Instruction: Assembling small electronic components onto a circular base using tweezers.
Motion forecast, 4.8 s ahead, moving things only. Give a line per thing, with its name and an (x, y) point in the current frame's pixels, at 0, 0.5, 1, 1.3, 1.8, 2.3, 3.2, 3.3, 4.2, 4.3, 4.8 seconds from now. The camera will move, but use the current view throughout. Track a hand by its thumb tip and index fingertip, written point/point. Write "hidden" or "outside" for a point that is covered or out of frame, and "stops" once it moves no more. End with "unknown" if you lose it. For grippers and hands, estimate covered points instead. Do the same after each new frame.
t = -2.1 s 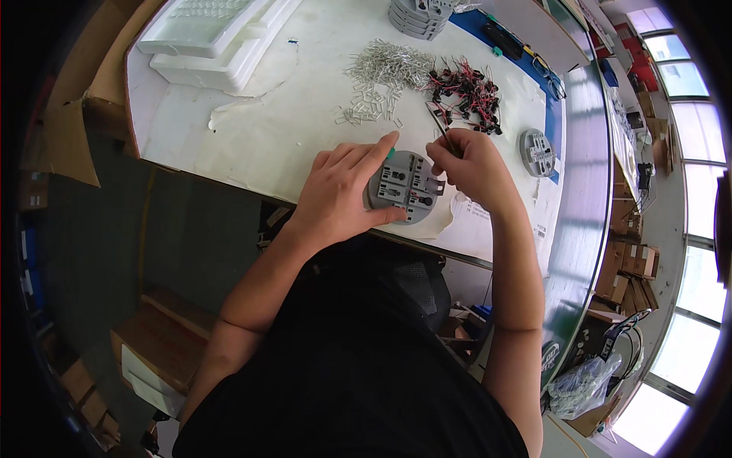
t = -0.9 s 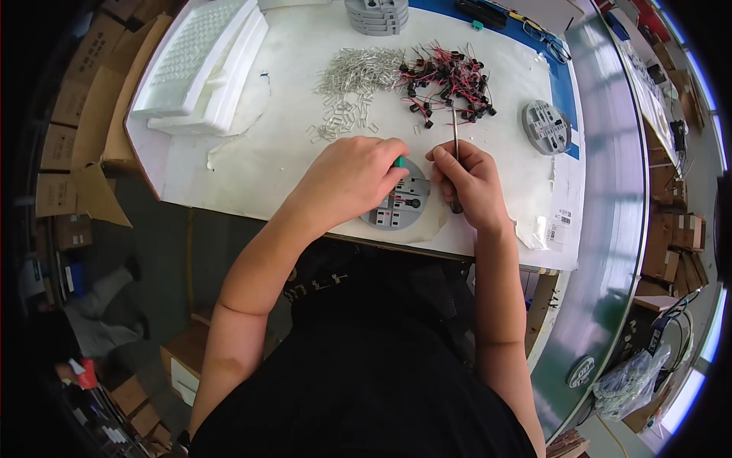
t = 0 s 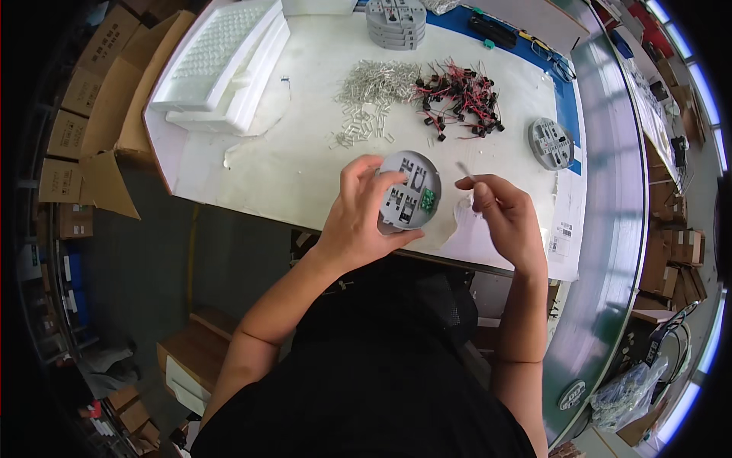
metal tweezers: (470, 176) (418, 198) (412, 202) (414, 205) (415, 204) (410, 205) (406, 201) (404, 200) (410, 197) (409, 198) (404, 192)
left hand: (415, 229)/(400, 173) (407, 239)/(391, 164) (409, 240)/(390, 166) (408, 239)/(392, 164) (413, 240)/(389, 164) (415, 237)/(389, 162) (410, 240)/(395, 169) (413, 240)/(395, 169) (416, 238)/(392, 167) stops
right hand: (479, 178)/(466, 189) (425, 208)/(445, 216) (421, 208)/(441, 218) (421, 211)/(442, 219) (424, 213)/(445, 223) (419, 213)/(441, 223) (419, 208)/(435, 213) (419, 208)/(436, 214) (429, 207)/(448, 214) (431, 209)/(445, 213) (415, 207)/(431, 200)

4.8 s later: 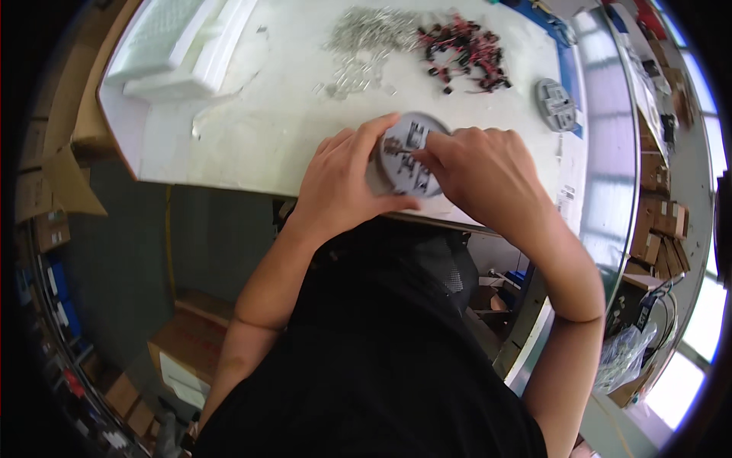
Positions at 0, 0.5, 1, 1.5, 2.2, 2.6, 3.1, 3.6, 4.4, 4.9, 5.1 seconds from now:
gray round plastic base: (413, 155) (542, 124) (626, 236) stops
gray round plastic base: (556, 104) (556, 104) (556, 104) (465, 133) (429, 169) (429, 169) (428, 162) (427, 164) (418, 167) stops
metal tweezers: (408, 152) hidden hidden hidden (478, 118) (512, 148) (447, 160) (456, 175) (470, 72) (431, 73) (457, 95)
small green block: hidden hidden (364, 142) (376, 110) (381, 74) (390, 86) (401, 100) (410, 112) (373, 128) (348, 140) (369, 148)
small black component with red wires: hidden hidden hidden hidden (449, 131) (457, 151) hidden hidden (443, 176) stops
left hand: (411, 200)/(392, 118) (372, 142)/(387, 136) (362, 147)/(372, 130) (415, 177)/(406, 115) (417, 128)/(406, 89) (445, 154)/(439, 151) (417, 175)/(412, 164) (429, 170)/(427, 122) (403, 151)/(389, 144) (357, 145)/(349, 133) (375, 157)/(369, 137)
right hand: (422, 170)/(438, 162) (556, 150)/(562, 134) (616, 166)/(612, 175) (497, 137)/(505, 147) (449, 140)/(456, 126) (453, 165)/(458, 150) (458, 181)/(457, 166) (455, 183)/(458, 182) (454, 87)/(455, 84) (445, 103)/(446, 93) (438, 132)/(440, 121)

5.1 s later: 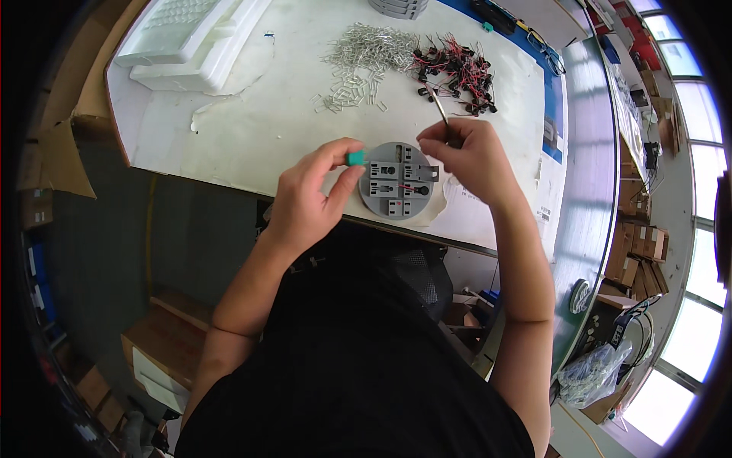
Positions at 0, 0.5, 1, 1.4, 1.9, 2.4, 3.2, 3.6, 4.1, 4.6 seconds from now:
gray round plastic base: (397, 181) (397, 181) (397, 181) (397, 181) (397, 181) (413, 185) (411, 170) stops
metal tweezers: (443, 114) (430, 115) (448, 121) (442, 129) (452, 145) (480, 151) (410, 173) (404, 175) (394, 171) (396, 172)
small green block: (356, 158) (381, 159) (384, 159) (388, 152) (409, 157) (411, 153) hidden hidden hidden hidden
left hand: (361, 167)/(357, 147) (381, 169)/(385, 145) (381, 169)/(389, 148) (382, 164)/(390, 146) (404, 163)/(412, 147) (407, 202)/(431, 137) (405, 213)/(394, 128) stops
right hand: (422, 148)/(424, 138) (411, 144)/(420, 132) (424, 136)/(432, 140) (418, 143)/(421, 158) (427, 140)/(421, 159) (496, 130)/(457, 141) (423, 179)/(442, 196) (417, 179)/(435, 194) (408, 181)/(425, 196) (413, 181)/(432, 195)

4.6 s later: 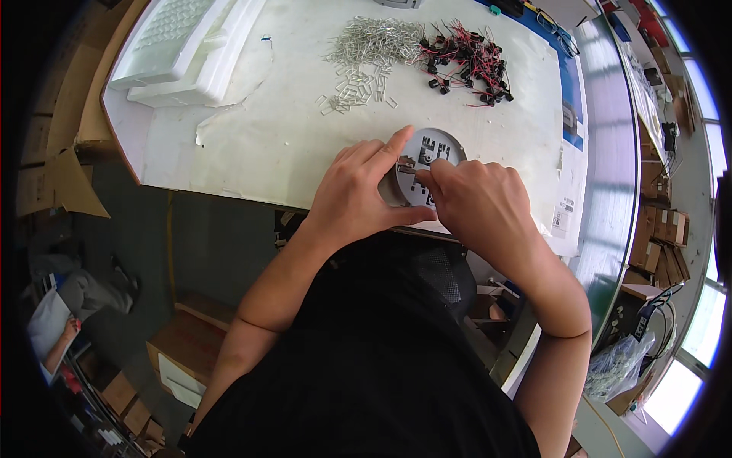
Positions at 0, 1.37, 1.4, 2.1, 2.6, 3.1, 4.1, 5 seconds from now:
gray round plastic base: (430, 168) (639, 296) stops
stack of gray round bases: (397, 2) (397, 2) (397, 2) outside (503, 20) (548, 128) stops
metal tweezers: (411, 171) hidden hidden hidden hidden hidden (376, 77) (476, 108)
small green block: hidden (374, 145) (379, 143) (389, 157) (384, 156) (371, 144) (371, 137) (427, 153)
left hand: (428, 214)/(409, 127) (380, 161)/(389, 134) (379, 162)/(387, 133) (395, 172)/(402, 146) (388, 167)/(395, 143) (382, 153)/(387, 134) (372, 142)/(380, 124) (426, 162)/(436, 137)
right hand: (429, 179)/(450, 192) (626, 194)/(631, 195) (618, 174)/(623, 174) (374, 14)/outside (497, 62)/(518, 4) (539, 158)/(568, 103) (392, 102)/(401, 94) (446, 134)/(464, 125)

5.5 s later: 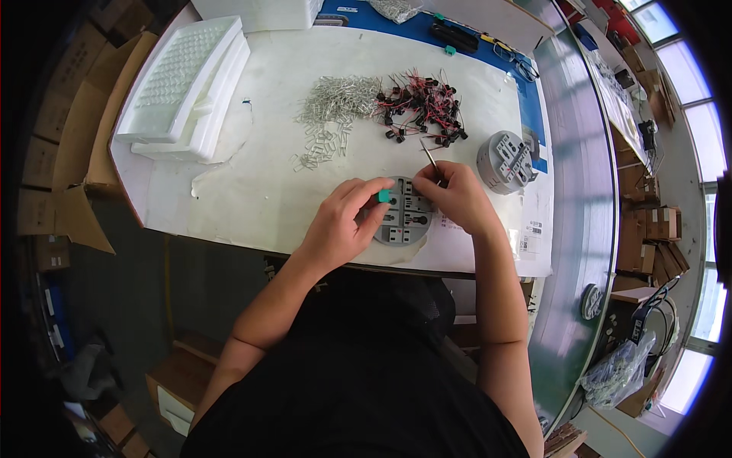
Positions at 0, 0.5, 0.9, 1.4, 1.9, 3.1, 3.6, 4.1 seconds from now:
metal tweezers: (432, 163) (445, 167) (457, 178) (443, 184) (395, 217) (387, 214) stops
small green block: (384, 196) (405, 186) hidden hidden hidden hidden hidden hidden
left hand: (384, 209)/(390, 184) (406, 195)/(409, 179) (416, 224)/(409, 176) (398, 247)/(384, 179) (383, 256)/(377, 174) (396, 246)/(369, 170) (398, 246)/(368, 172) (394, 253)/(371, 171)
right hand: (413, 177)/(418, 186) (424, 170)/(421, 182) (460, 154)/(433, 170) (449, 193)/(445, 199) (406, 223)/(424, 234) (399, 224)/(418, 231) (400, 225)/(418, 232) (403, 221)/(417, 224)

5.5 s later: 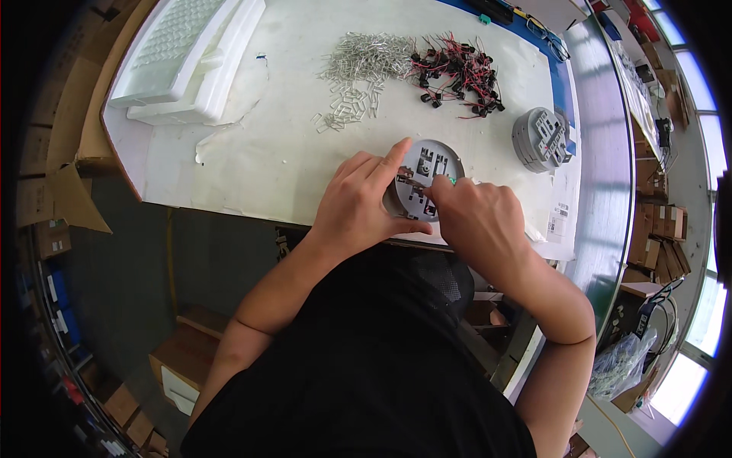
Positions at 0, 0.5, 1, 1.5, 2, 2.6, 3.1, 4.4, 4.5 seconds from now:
gray round plastic base: (427, 180) (449, 180) (615, 220) (623, 229) stops
metal tweezers: (417, 185) hidden hidden hidden hidden (400, 95) (434, 120) (451, 137) (450, 135)
small green block: hidden hidden (391, 168) (384, 154) (394, 141) (396, 140) (388, 137) (423, 160) hidden
left hand: (424, 230)/(408, 135) (390, 188)/(402, 157) (390, 175)/(394, 167) (389, 182)/(396, 161) (416, 214)/(408, 140) (416, 225)/(410, 143) (416, 223)/(405, 137) (424, 176)/(423, 156) (424, 178)/(422, 156)
right hand: (436, 201)/(451, 202) (432, 215)/(438, 190) (624, 218)/(628, 224) (557, 148)/(564, 165) (442, 167)/(455, 168) (386, 108)/(382, 99) (423, 153)/(431, 140) (436, 144)/(436, 162) (438, 141)/(434, 161)

